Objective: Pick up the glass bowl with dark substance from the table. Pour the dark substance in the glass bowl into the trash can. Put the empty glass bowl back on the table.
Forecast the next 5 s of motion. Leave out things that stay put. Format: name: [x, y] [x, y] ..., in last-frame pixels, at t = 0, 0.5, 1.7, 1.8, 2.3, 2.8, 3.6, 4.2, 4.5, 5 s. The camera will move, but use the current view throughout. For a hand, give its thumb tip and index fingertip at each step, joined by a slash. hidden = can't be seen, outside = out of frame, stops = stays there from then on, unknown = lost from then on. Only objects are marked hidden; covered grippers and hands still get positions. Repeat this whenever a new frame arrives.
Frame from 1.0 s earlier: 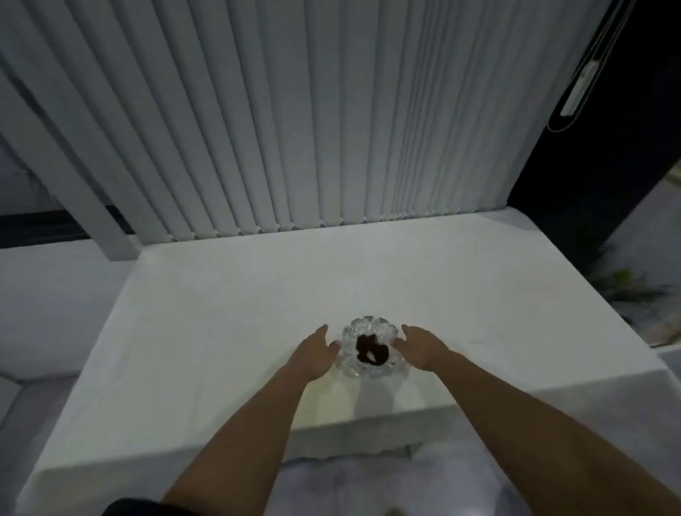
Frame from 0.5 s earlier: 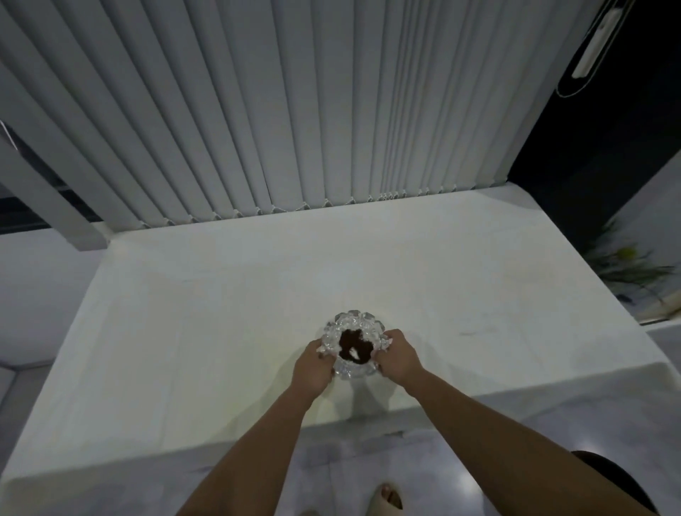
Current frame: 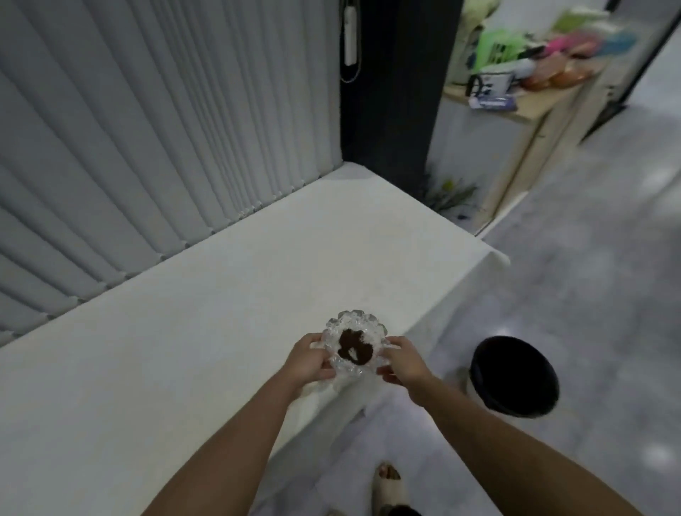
scalloped clear glass bowl: [354, 343] [547, 362] [530, 369] [532, 368] [526, 372] [504, 393] [501, 391] [498, 392] [513, 381] [544, 345]
left hand: [332, 356]/[329, 340] [521, 360]/[517, 345] [513, 359]/[523, 351] [515, 358]/[527, 350] [509, 362]/[521, 353] [482, 358]/[479, 343] [481, 358]/[481, 342] [473, 359]/[472, 340] [476, 358]/[474, 344] [528, 325]/[528, 328]
right hand: [383, 354]/[383, 344] [569, 387]/[561, 376] [542, 386]/[549, 372] [543, 386]/[550, 372] [531, 383]/[535, 366] [517, 409]/[516, 387] [513, 406]/[513, 386] [510, 405]/[507, 386] [520, 388]/[520, 381] [551, 350]/[541, 351]

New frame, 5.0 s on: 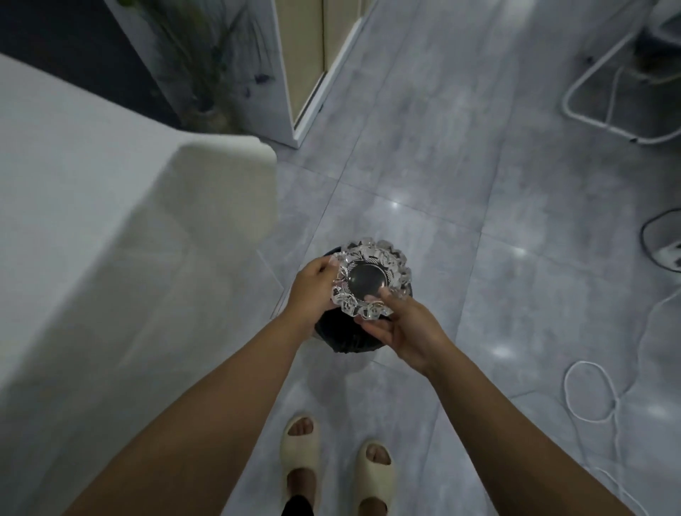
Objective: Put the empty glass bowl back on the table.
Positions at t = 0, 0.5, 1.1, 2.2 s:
scalloped clear glass bowl: [369, 280] [266, 275] hidden outside
left hand: [337, 259]/[342, 260] [168, 264]/[201, 251] unknown
right hand: [379, 289]/[370, 289] [321, 283]/[304, 275] unknown

